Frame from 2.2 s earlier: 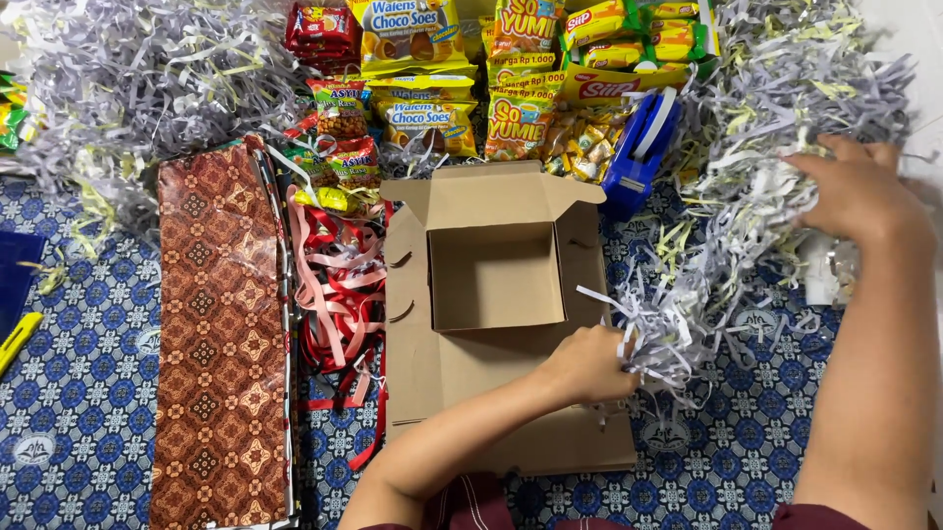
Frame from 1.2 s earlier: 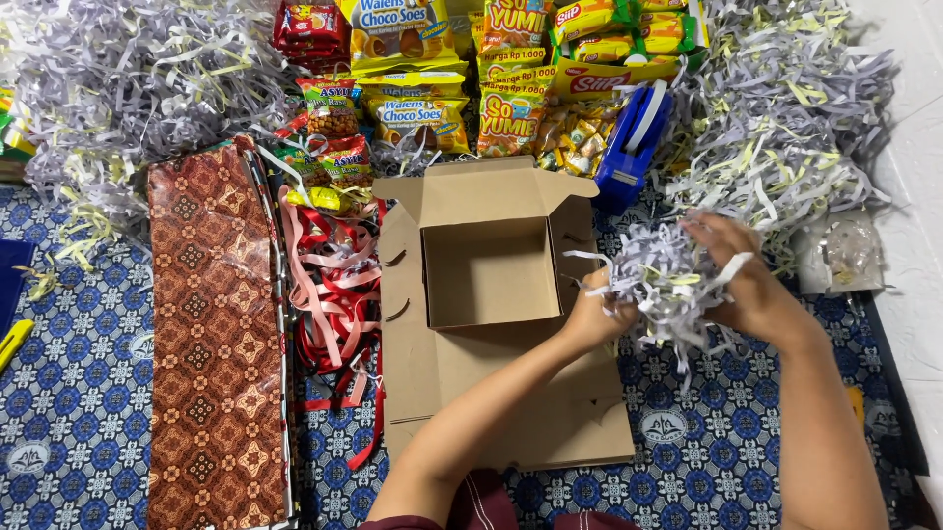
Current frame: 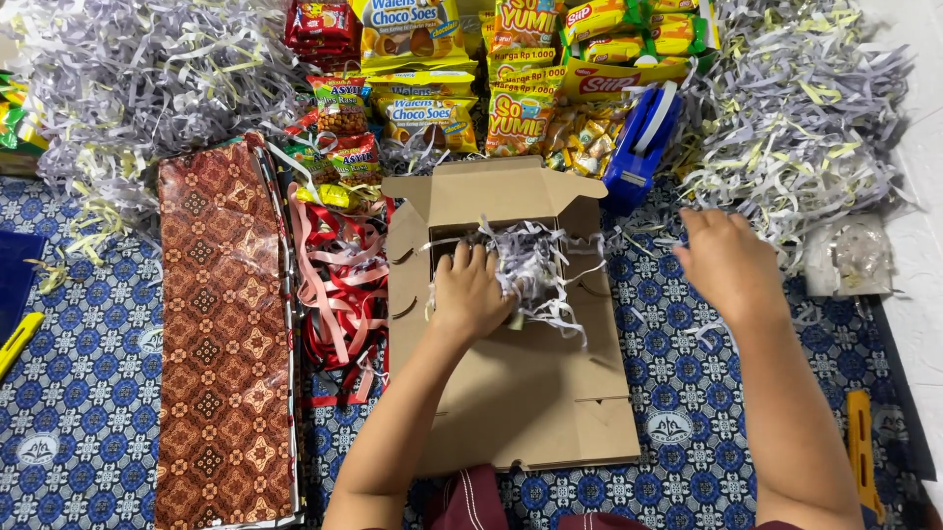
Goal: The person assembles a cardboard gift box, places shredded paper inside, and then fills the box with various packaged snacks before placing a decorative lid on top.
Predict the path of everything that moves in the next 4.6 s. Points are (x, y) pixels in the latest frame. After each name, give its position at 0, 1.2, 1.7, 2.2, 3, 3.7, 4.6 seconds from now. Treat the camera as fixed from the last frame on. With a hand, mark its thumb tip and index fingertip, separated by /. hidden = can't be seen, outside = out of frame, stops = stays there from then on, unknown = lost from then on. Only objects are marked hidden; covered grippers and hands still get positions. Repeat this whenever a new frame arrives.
clump of shredded paper: (519, 268) (511, 257) (505, 256) (510, 262) (507, 257) (494, 255) (501, 274)
left hand: (522, 287)/(490, 257) (499, 315)/(505, 231) (544, 311)/(526, 279) (535, 301)/(524, 276) (500, 280)/(518, 237) (478, 277)/(476, 274) (485, 285)/(490, 271)
right hand: (673, 255)/(684, 213) (584, 276)/(566, 267) (652, 319)/(615, 303) (725, 226)/(705, 206) (577, 345)/(589, 313) (515, 279)/(491, 259) (520, 240)/(503, 221)

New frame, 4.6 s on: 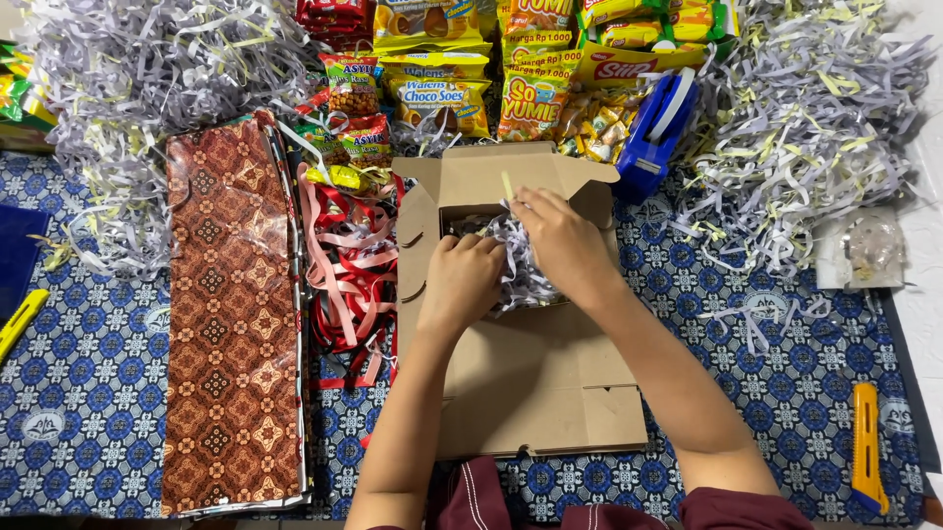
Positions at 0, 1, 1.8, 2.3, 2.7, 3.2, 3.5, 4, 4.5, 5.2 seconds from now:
left hand: (493, 273)/(498, 259) (487, 242)/(511, 214) (474, 234)/(492, 192) (446, 221)/(426, 201) (456, 239)/(434, 199) (458, 237)/(442, 199) (456, 235)/(441, 201) stops
right hand: (531, 228)/(514, 208) (497, 261)/(527, 223) (512, 227)/(525, 204) (486, 302)/(488, 300) (492, 291)/(484, 280) (502, 278)/(483, 259) (502, 268)/(493, 268) (530, 292)/(523, 298) (515, 253)/(501, 247) (474, 294)/(463, 295)

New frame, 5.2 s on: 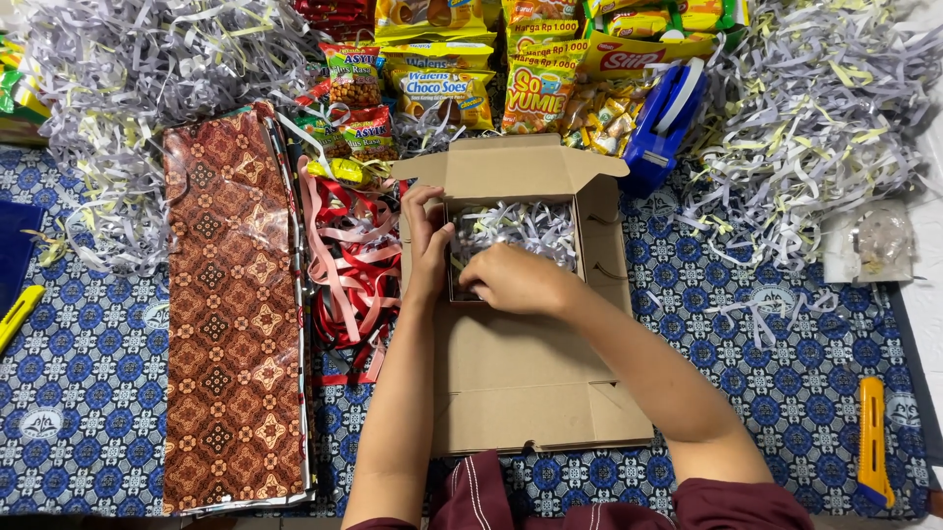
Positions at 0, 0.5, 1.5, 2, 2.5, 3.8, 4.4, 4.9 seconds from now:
clump of shredded paper: (513, 243) (503, 267) (504, 260) (516, 252) (506, 254) (497, 301) stops
yellow Walens Choco Soes packet: (435, 6) (435, 6) (435, 6) (435, 6) (435, 6) outside (515, 252) (513, 260)
left hand: (452, 224)/(442, 191) (466, 237)/(445, 193) (459, 228)/(445, 190) (477, 228)/(454, 193) (457, 214)/(449, 193) (457, 214)/(457, 198) (465, 231)/(456, 203) (472, 243)/(475, 223)
right hand: (474, 288)/(463, 289) (497, 240)/(486, 243) (520, 242)/(501, 209) (502, 278)/(495, 262) (517, 258)/(494, 257) outside (558, 248)/(583, 230) (545, 258)/(550, 237)

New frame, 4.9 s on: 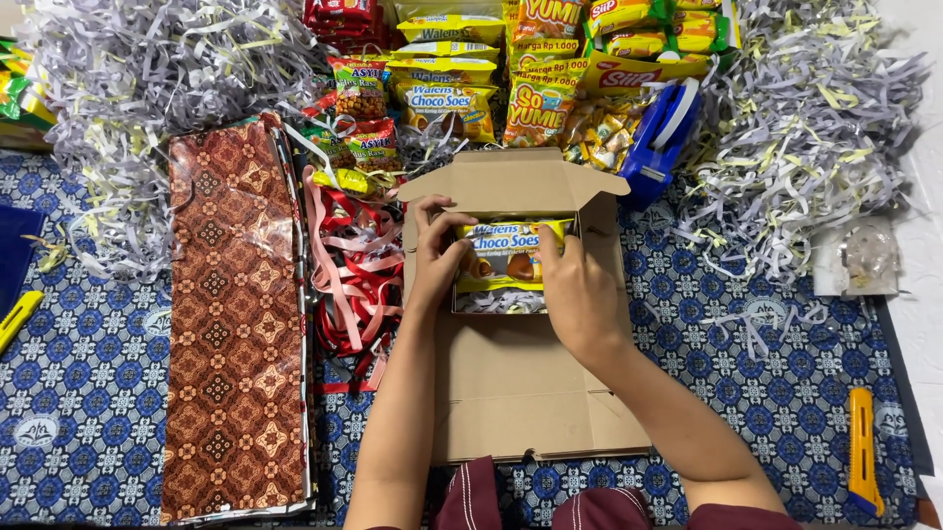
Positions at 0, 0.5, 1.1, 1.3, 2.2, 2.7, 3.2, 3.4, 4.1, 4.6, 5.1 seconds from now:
yellow Walens Choco Soes packet: (510, 255) (507, 255) (501, 252) (498, 251) (502, 252) (502, 253) (500, 252) (498, 254) (501, 246) (497, 239) (499, 237)
red Asyik snack packet: (371, 146) (371, 146) (371, 146) (371, 146) hidden hidden (379, 107) (475, 214) (495, 259) (494, 257) (508, 255)
left hand: (468, 242)/(472, 223) (466, 242)/(470, 221) (483, 257)/(482, 243) (484, 261)/(479, 247) (367, 144)/(350, 98) (375, 144)/(360, 131) (368, 102)/(371, 105) (470, 199)/(468, 193) (495, 242)/(484, 242) (492, 241)/(482, 242) (505, 246)/(494, 248)
right hand: (539, 256)/(545, 236) (512, 268)/(499, 249) (514, 256)/(505, 245) (514, 252)/(501, 244) (505, 261)/(502, 243) (507, 259)/(500, 243) (511, 255)/(501, 244) (508, 262)/(505, 243) (525, 258)/(514, 217) (516, 263)/(518, 226) (530, 251)/(517, 227)

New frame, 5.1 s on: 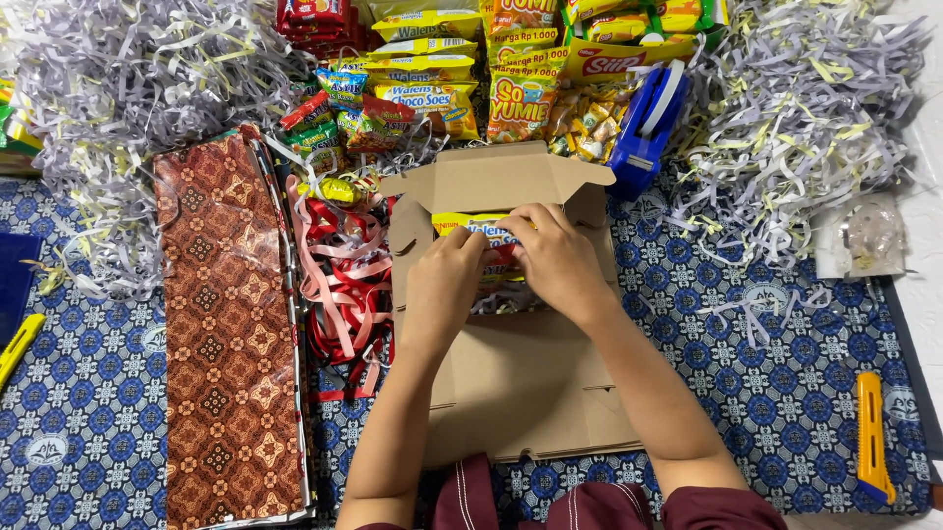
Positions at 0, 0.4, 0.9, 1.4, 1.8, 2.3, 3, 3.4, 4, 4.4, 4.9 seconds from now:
red Asyik snack packet: (497, 261) (479, 268) (465, 269) (467, 269) (466, 265) (465, 266) (452, 266) (458, 279) (454, 273) (464, 267) (487, 271)
red Asyik snack packet: (382, 125) (382, 125) (382, 125) (382, 125) (382, 125) (380, 117) (477, 282) (470, 304) (474, 298) (465, 299) (485, 305)
left hand: (493, 251)/(482, 254) (473, 251)/(460, 247) (467, 275)/(442, 232) (463, 266)/(452, 230) (458, 265)/(447, 232) (457, 264)/(448, 230) (455, 277)/(448, 238) (449, 269)/(451, 242) (472, 276)/(447, 230) (473, 288)/(468, 264) (490, 297)/(480, 290)
right hand: (521, 254)/(506, 231) (502, 282)/(486, 254) (478, 282)/(486, 261) (484, 276)/(492, 258) (447, 215)/(451, 199) (388, 139)/(385, 103) (484, 296)/(470, 255) (475, 325)/(468, 295) (475, 312)/(469, 272) (478, 313)/(479, 264) (388, 106)/(383, 84)

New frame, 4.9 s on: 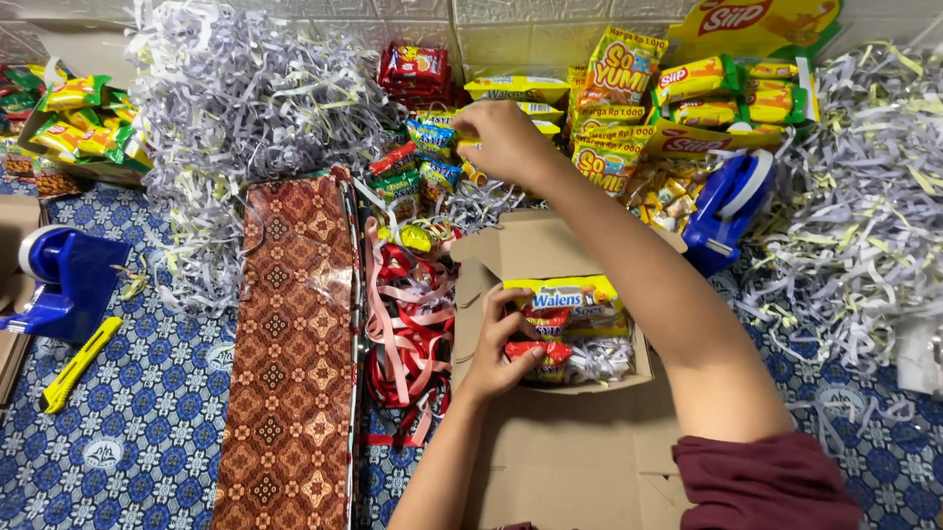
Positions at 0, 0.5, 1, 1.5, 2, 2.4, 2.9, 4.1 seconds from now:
small open cardboard box: (569, 319) (569, 314) (546, 310) (558, 337) (557, 335) (557, 332) (560, 329) (612, 377)
red Asyik snack packet: (544, 325) (543, 326) (519, 318) (534, 341) (534, 338) (536, 335) (534, 336) (587, 386)
red Asyik snack packet: (539, 361) (540, 356) (517, 350) (531, 380) (531, 378) (531, 374) (531, 372) (583, 416)
red Biskuat biscuit packet: (414, 63) (415, 56) (549, 262) (593, 385) (613, 379) (609, 370) (593, 367) (631, 390)
red Biskuat biscuit packet: hidden hidden (392, 75) (392, 75) (392, 75) (392, 75) (392, 75) (493, 87)
left hand: (543, 351)/(531, 341) (543, 344)/(534, 338) (521, 340)/(508, 330) (532, 361)/(521, 354) (530, 360)/(519, 353) (531, 358)/(520, 351) (531, 355)/(520, 348) (582, 407)/(572, 394)
right hand: (459, 149)/(456, 128) (431, 70)/(427, 57) (574, 277)/(566, 275) (593, 365)/(588, 344) (601, 343)/(605, 321) (595, 336)/(600, 317) (581, 351)/(584, 321) (508, 79)/(513, 74)

